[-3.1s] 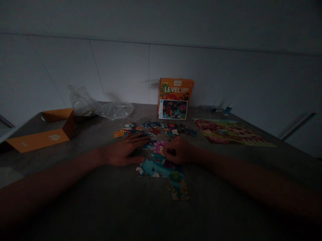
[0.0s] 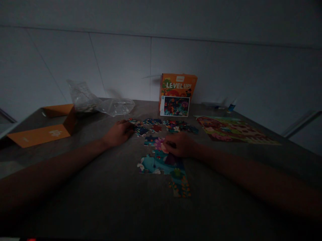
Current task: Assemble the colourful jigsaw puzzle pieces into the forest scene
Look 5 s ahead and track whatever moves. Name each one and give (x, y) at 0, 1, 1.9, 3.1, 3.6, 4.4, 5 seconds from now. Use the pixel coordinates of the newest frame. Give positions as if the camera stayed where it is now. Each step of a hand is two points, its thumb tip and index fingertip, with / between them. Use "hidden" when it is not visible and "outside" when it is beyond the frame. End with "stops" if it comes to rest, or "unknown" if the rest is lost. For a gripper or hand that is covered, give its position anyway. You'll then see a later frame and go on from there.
dark blue, pink and orange puzzle piece: hidden hidden (131, 124) (149, 140) (148, 140) (149, 145) (150, 142)
right hand: (166, 146)/(170, 148) (165, 146)/(169, 148) (165, 146)/(165, 147) (163, 147)/(155, 145) (163, 146)/(156, 145) (163, 149)/(155, 147) (164, 152)/(155, 151)

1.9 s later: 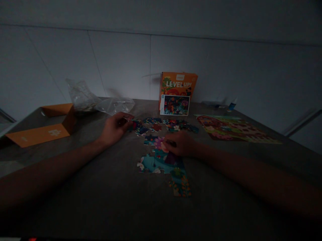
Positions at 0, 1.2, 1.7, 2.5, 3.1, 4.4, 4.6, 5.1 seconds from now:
dark blue, pink and orange puzzle piece: (131, 123) (149, 139) (148, 139) (149, 144) (150, 142) (140, 125) (144, 127) (151, 138)
left hand: (133, 122)/(133, 120) (141, 147)/(138, 146) (142, 150)/(140, 144) (138, 147)/(156, 142) (146, 140)/(147, 140) (136, 126)/(137, 129) (138, 128)/(142, 128) (144, 141)/(148, 138)
right hand: (165, 145)/(165, 146) (163, 146)/(155, 144) (163, 146)/(156, 145) (163, 148)/(155, 146) (164, 151)/(155, 150) (162, 149)/(158, 149) (163, 147)/(154, 133) (164, 147)/(153, 135)

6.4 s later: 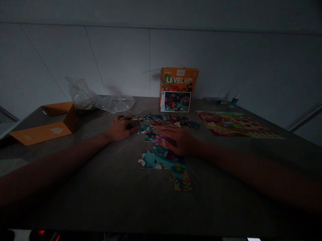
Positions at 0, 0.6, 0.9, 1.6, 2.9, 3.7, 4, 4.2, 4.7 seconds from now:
teal and white puzzle piece: (134, 118) (134, 118) (137, 119) (153, 140) (154, 143) (155, 145) stops
right hand: (165, 142)/(155, 135) (164, 143)/(156, 137) (164, 142)/(155, 136) (162, 144)/(156, 137) (162, 145)/(157, 138) (161, 144)/(158, 139) stops

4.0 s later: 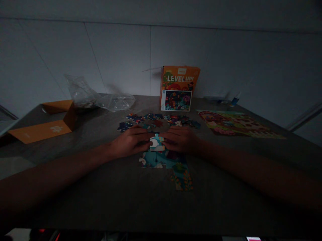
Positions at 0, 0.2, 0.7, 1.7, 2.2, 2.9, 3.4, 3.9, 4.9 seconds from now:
teal and white puzzle piece: (157, 143) (157, 143) (158, 143) (160, 166) (162, 176) (164, 178) (167, 180) (167, 182) (167, 183)
left hand: (152, 143)/(156, 139) (152, 144)/(155, 139) (151, 150)/(158, 137) (150, 174)/(158, 158) (152, 191)/(162, 168) (157, 185)/(161, 174) (163, 190)/(165, 173) (162, 193)/(168, 175) (160, 188)/(167, 184)
right hand: (163, 142)/(159, 138) (163, 142)/(160, 138) (163, 143)/(160, 139) (169, 152)/(163, 150) (169, 150)/(164, 149) (168, 148)/(165, 149) stops

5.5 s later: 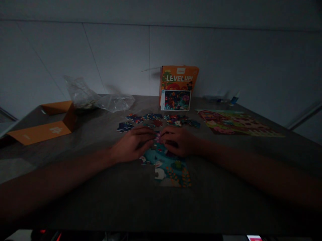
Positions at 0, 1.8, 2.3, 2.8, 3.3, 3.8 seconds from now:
left hand: (154, 143)/(159, 142) (140, 130)/(139, 128) stops

